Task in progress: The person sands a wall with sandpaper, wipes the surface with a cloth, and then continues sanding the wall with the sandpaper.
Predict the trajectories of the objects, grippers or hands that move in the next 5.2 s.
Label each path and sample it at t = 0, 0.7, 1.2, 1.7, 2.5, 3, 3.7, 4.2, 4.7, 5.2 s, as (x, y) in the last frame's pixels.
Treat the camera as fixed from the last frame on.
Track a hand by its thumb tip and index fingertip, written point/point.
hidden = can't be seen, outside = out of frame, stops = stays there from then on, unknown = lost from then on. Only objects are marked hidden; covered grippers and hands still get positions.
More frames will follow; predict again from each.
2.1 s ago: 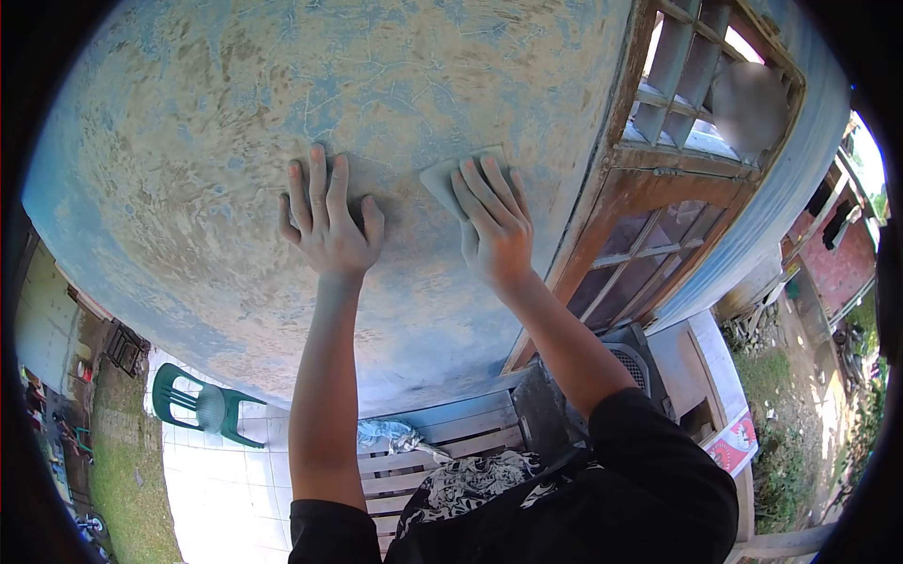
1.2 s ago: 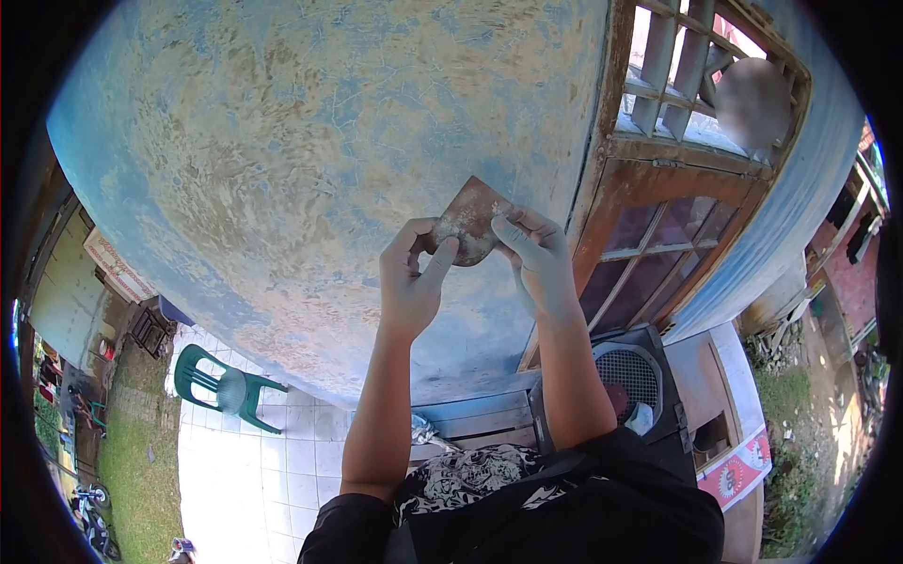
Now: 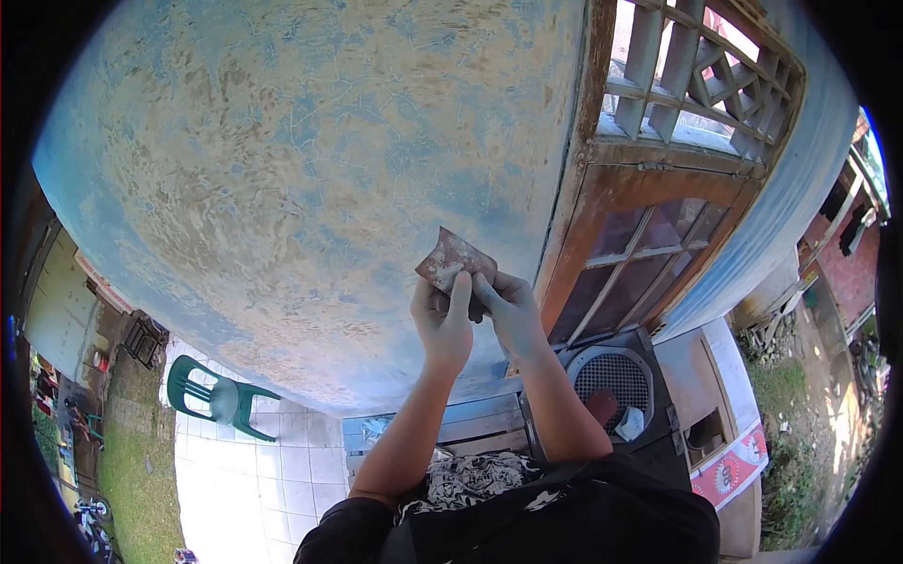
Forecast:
folded sandpaper piece: (456, 264) (524, 255) (561, 205) (546, 202) (522, 221) (508, 240) (508, 227) (521, 228) (511, 226) (533, 238)
left hand: (466, 278)/(465, 268) (501, 280)/(491, 266) (424, 252)/(379, 206) (439, 262)/(376, 212) stops
right hand: (474, 277)/(461, 285) (532, 262)/(520, 245) (547, 201)/(559, 177) (523, 204)/(541, 184) (498, 227)/(506, 202) (493, 248)/(500, 225) (487, 231)/(499, 209) (506, 235)/(518, 216) (486, 239)/(497, 215) (508, 243)/(519, 222)

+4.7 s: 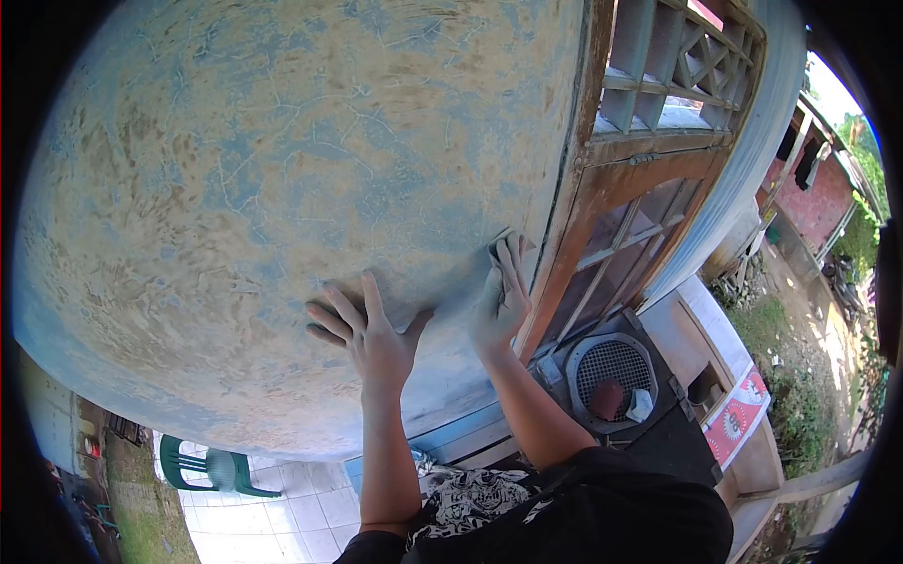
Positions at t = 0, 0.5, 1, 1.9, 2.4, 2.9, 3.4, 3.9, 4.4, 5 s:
folded sandpaper piece: (508, 251) (530, 258) (506, 256) (424, 215) (408, 211) (417, 218) (434, 220) (477, 238) (483, 238) (456, 215)
left hand: (424, 311)/(360, 272) (404, 291)/(311, 266) unknown
right hand: (480, 271)/(490, 242) (503, 269)/(512, 243) (485, 271)/(489, 245) (396, 258)/(385, 223) (388, 257)/(376, 226) (384, 263)/(372, 233) (396, 259)/(393, 225) (441, 267)/(445, 236) (451, 264)/(453, 241) (421, 253)/(417, 224)

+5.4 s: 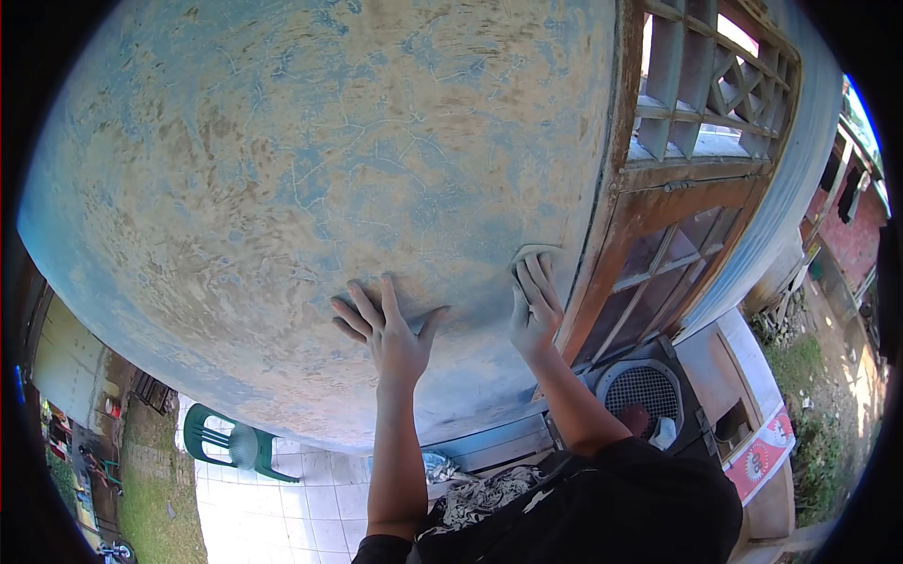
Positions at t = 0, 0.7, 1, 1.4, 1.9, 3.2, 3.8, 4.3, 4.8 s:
folded sandpaper piece: (535, 265) (531, 252) (480, 249) (431, 236) (444, 229) (545, 250) (539, 250) (497, 259) (463, 255)
left hand: (442, 311)/(379, 275) (439, 313)/(374, 277) (442, 312)/(375, 275) (441, 312)/(373, 278) (440, 312)/(376, 279) (426, 287)/(340, 250) (429, 297)/(350, 255) (428, 299)/(352, 255) unknown
right hand: (501, 284)/(499, 266) (495, 274)/(499, 252) (470, 285)/(459, 264) (427, 279)/(414, 257) (441, 272)/(430, 244) (524, 271)/(527, 249) (509, 271)/(510, 252) (480, 287)/(476, 265) (453, 291)/(442, 269)

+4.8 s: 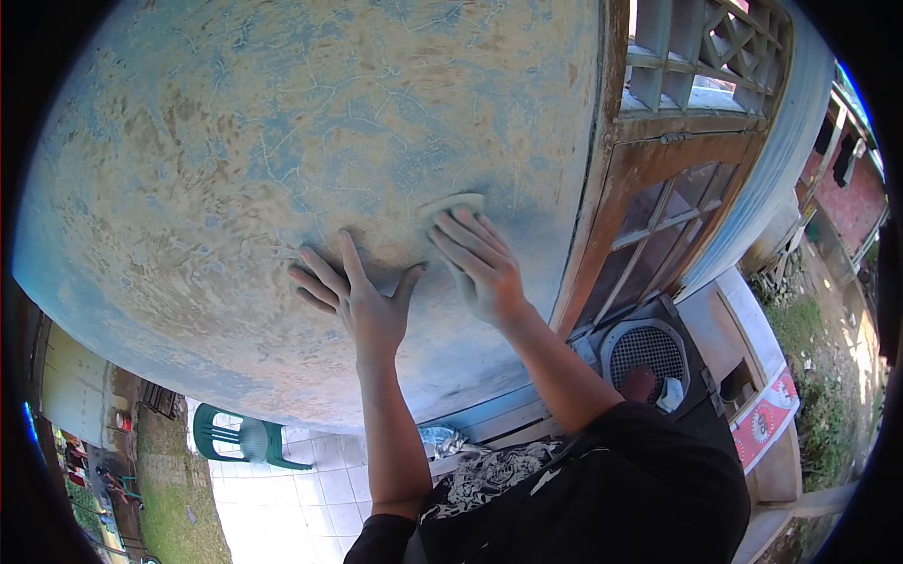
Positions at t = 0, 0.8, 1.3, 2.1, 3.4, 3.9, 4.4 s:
folded sandpaper piece: (453, 217) (490, 193) (502, 181) (470, 204) (491, 246) (451, 287) (499, 304)
right hand: (446, 256)/(431, 233) (459, 227)/(459, 199) (465, 217)/(466, 188) (459, 244)/(447, 218) (512, 233)/(490, 227) (483, 283)/(472, 283) (512, 293)/(505, 279)

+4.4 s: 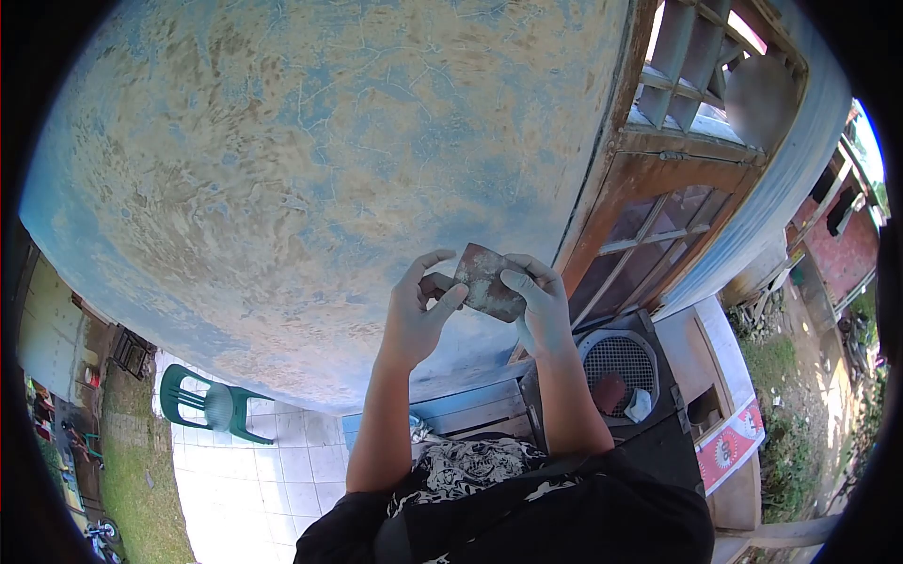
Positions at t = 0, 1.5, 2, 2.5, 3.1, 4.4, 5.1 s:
folded sandpaper piece: (491, 282) (471, 285) (475, 260) (447, 175) (443, 176) (418, 192) (421, 199)
left hand: (461, 284)/(460, 272) (454, 300)/(456, 299) (490, 274)/(502, 272) (461, 180)/(453, 189) (466, 174)/(455, 188) (412, 211)/(414, 176) (430, 215)/(434, 182)
right hand: (505, 273)/(500, 259) (490, 291)/(485, 285) (502, 275)/(497, 290) (602, 180)/(613, 162) (568, 169)/(568, 143) (556, 157)/(547, 125) (564, 153)/(560, 126)

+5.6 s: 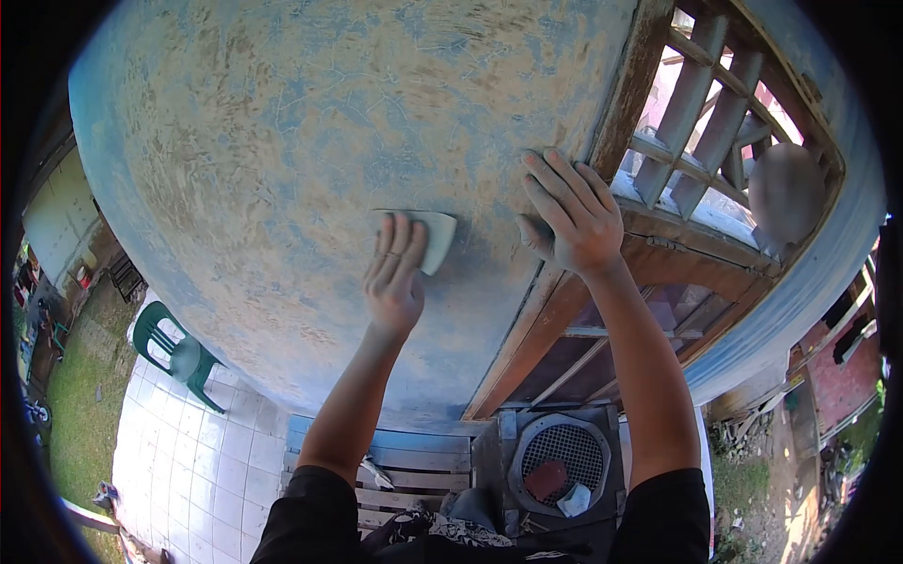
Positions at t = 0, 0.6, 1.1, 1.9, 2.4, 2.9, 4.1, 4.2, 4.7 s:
folded sandpaper piece: (422, 238) (373, 216) (389, 221) (445, 223) (432, 245) (376, 214) (385, 215) (371, 210) (429, 221)
left hand: (411, 248)/(424, 226) (372, 229)/(382, 205) (358, 234)/(365, 206) (443, 236)/(466, 210) (418, 256)/(439, 238) (393, 229)/(404, 206) (381, 238)/(396, 212) (376, 232)/(383, 201) (398, 239)/(416, 208)
right hand: (529, 212)/(529, 182) (529, 209)/(529, 182) (532, 209)/(532, 182) (533, 205)/(531, 178) (537, 206)/(535, 180) (540, 205)/(537, 182) (518, 231)/(528, 191) stops

